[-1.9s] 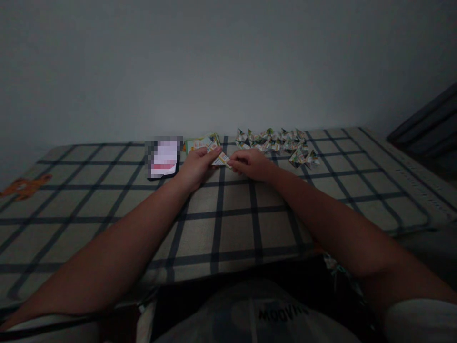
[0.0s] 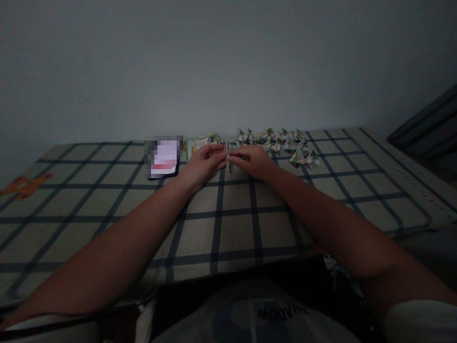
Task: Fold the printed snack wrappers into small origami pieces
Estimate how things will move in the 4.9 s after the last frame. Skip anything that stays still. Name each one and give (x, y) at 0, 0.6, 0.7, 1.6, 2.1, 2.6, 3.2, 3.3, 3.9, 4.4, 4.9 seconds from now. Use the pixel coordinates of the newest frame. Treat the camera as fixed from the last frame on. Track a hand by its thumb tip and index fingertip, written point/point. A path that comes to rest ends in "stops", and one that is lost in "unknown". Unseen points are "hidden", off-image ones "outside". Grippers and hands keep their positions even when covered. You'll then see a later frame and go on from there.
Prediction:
right hand: (227, 160)/(227, 161) (229, 159)/(226, 152) (230, 157)/(226, 149) (238, 155)/(222, 152) (231, 152)/(227, 152) (228, 158)/(233, 163) (229, 154)/(231, 154) (228, 157)/(231, 156) (233, 158)/(230, 156) (233, 152)/(234, 149) (230, 156)/(235, 151)

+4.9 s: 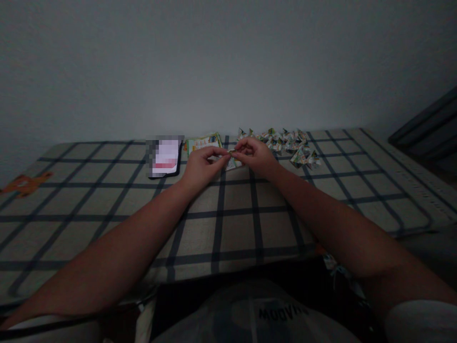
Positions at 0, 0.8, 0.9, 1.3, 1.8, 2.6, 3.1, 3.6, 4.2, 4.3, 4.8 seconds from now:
folded printed paper wrapper: (232, 159) (233, 157) (230, 154) (229, 155) (228, 159) (229, 156) (229, 159) (229, 157) (230, 152) stops
right hand: (231, 156)/(236, 151) (235, 154)/(234, 143) (234, 155)/(232, 143) (234, 156)/(232, 155) (232, 160)/(228, 161) (230, 158)/(229, 157) (231, 155)/(233, 155) (228, 157)/(235, 158) (231, 150)/(236, 150) stops

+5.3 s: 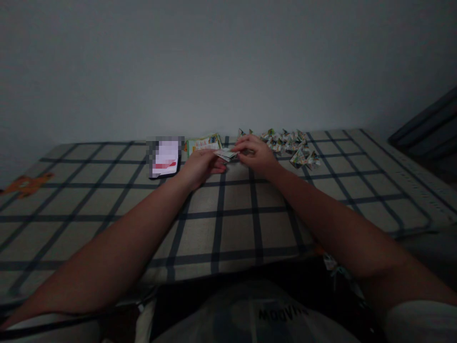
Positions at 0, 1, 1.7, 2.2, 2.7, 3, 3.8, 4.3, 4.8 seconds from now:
left hand: (222, 153)/(224, 154) (229, 157)/(227, 155) (226, 156)/(226, 148) (231, 155)/(228, 153) (229, 153)/(224, 151) (229, 156)/(225, 153) (229, 157)/(228, 147) (230, 156)/(229, 152) (227, 153)/(224, 154)
right hand: (236, 155)/(231, 153) (228, 165)/(229, 163) (230, 157)/(234, 158) (231, 152)/(237, 159) (230, 154)/(234, 150) (230, 155)/(235, 152) (232, 154)/(232, 157) (232, 156)/(233, 159) (232, 155)/(231, 153)

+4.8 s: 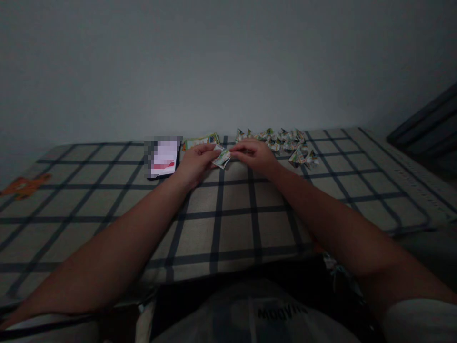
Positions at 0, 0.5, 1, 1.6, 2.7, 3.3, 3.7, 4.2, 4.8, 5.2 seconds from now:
folded printed paper wrapper: (222, 157) (223, 164) (222, 166) (227, 161) (225, 160) (229, 164) (231, 157) (233, 157) (231, 153) (230, 150)
left hand: (225, 153)/(222, 153) (230, 158)/(228, 157) (230, 157)/(228, 158) (230, 155)/(233, 155) (228, 153)/(231, 153) (230, 161)/(227, 163) (230, 157)/(225, 160) (232, 158)/(227, 160) (229, 154)/(224, 156) (228, 151)/(222, 156)
right hand: (231, 154)/(229, 153) (229, 158)/(230, 155) (227, 163)/(228, 163) (232, 157)/(234, 159) (230, 155)/(232, 159) (232, 157)/(235, 160) (229, 151)/(232, 154) (229, 157)/(237, 162) (228, 157)/(236, 163) (225, 159)/(234, 167)

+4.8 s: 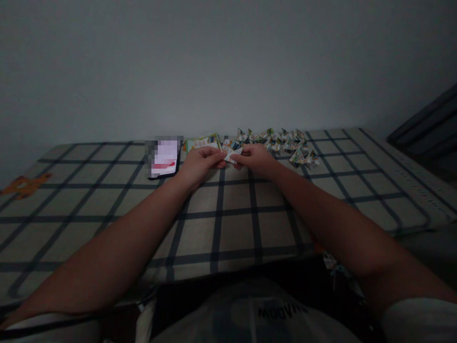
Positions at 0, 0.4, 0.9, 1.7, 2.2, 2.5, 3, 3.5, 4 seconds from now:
left hand: (230, 153)/(225, 156) (228, 151)/(223, 155) (224, 149)/(218, 154) (226, 151)/(219, 162) (221, 146)/(218, 163) (228, 153)/(220, 163) (228, 156)/(226, 157) (225, 152)/(224, 144) (226, 154)/(223, 145)
right hand: (228, 157)/(236, 163) (226, 158)/(234, 167) (227, 157)/(234, 165) (229, 161)/(239, 163) (227, 161)/(238, 162) (230, 154)/(238, 159) (230, 154)/(231, 150) (236, 154)/(228, 154) (230, 161)/(226, 160)

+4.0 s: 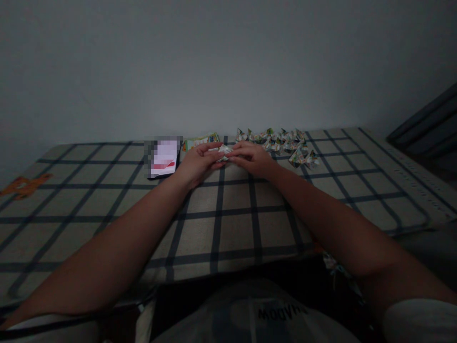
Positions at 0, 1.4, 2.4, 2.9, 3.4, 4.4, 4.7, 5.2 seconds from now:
folded printed paper wrapper: (225, 153) (229, 160) (229, 154) (228, 153) (227, 152) (232, 163) (235, 163) (232, 157)
left hand: (226, 154)/(223, 145) (230, 158)/(225, 161) (230, 155)/(225, 160) (230, 155)/(224, 158) (228, 153)/(222, 157) (235, 166)/(224, 167) (236, 166)/(227, 167) (234, 159)/(225, 164)
right hand: (229, 161)/(225, 160) (232, 155)/(230, 154) (230, 153)/(233, 162) (230, 154)/(233, 161) (230, 155)/(235, 165) (231, 151)/(237, 161) (233, 149)/(240, 159) (228, 152)/(240, 164)

